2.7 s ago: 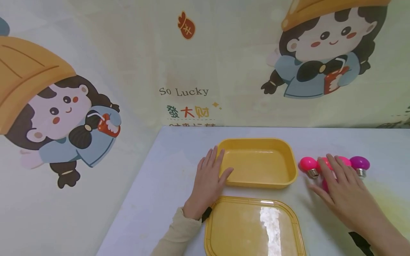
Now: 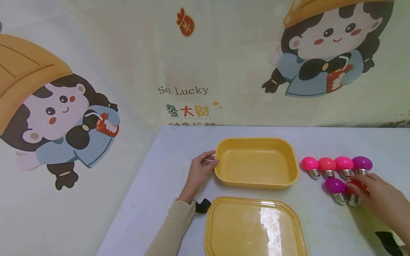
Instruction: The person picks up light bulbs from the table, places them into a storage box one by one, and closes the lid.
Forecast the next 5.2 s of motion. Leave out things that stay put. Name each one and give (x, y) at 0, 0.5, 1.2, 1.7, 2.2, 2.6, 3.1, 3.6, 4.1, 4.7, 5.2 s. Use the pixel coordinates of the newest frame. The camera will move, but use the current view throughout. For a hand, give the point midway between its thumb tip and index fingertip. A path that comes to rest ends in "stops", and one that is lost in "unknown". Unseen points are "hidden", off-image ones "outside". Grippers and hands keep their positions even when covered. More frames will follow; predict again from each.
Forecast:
red light bulb: (356, 191) (358, 190) (353, 180) (339, 172) (315, 165) (299, 159) (282, 156) (269, 154) (256, 153) (244, 153) (238, 153)
right hand: (355, 187) (360, 187) (354, 178) (334, 171) (310, 162) (294, 159) (278, 155) (265, 152) (252, 151) (240, 151) (233, 152)

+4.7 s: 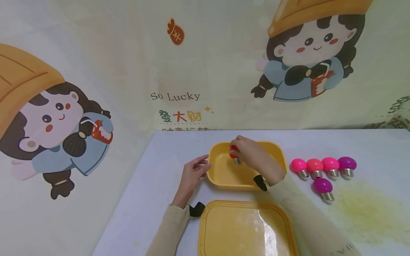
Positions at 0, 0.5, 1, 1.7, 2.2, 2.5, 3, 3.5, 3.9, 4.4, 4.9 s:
red light bulb: (235, 155) (229, 155) (227, 157) (223, 160) (219, 162) stops
right hand: (232, 154) (225, 155) (223, 157) (219, 159) (218, 156) (225, 153) (245, 153) (268, 158) (287, 166) (302, 176) (313, 182)

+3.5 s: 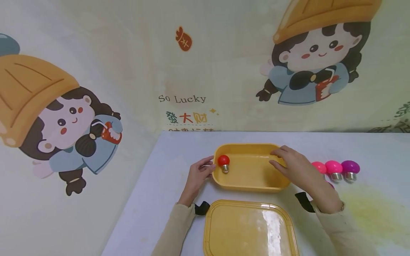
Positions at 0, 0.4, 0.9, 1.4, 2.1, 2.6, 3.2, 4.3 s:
purple light bulb: (331, 187) (331, 187) (331, 187) (331, 187) (327, 190) (327, 190) (326, 188) (310, 176)
right hand: (272, 161) (290, 169) (304, 179) (316, 185) (325, 191) (327, 191) (326, 189) (310, 177)

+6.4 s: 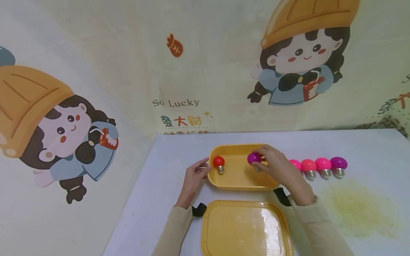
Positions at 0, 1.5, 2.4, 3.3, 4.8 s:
purple light bulb: (255, 161) (233, 162) stops
right hand: (254, 162) (231, 162) (228, 162) (229, 161) (248, 155)

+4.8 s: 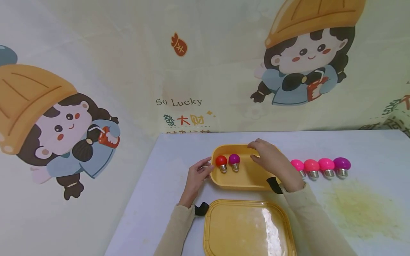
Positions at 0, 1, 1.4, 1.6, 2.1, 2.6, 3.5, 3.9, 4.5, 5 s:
pink light bulb: (298, 167) (298, 167) (298, 167) (298, 167) (298, 167) (295, 167) (293, 165) (291, 161) (286, 157) (279, 155)
right hand: (251, 154) (275, 158) (284, 161) (287, 163) (293, 166) (294, 169) (292, 167) (290, 163) (284, 158) (277, 156)

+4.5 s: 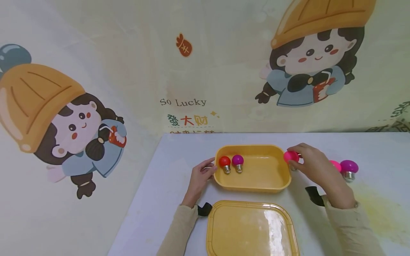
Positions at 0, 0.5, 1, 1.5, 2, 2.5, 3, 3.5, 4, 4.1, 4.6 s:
pink light bulb: (291, 159) (284, 158) (273, 159) (264, 160) (258, 160) (254, 160) (250, 160) (249, 161) stops
right hand: (289, 160) (282, 158) (272, 160) (263, 159) (257, 159) (251, 159) (248, 160) (247, 160) (247, 157) (248, 156) (251, 157)

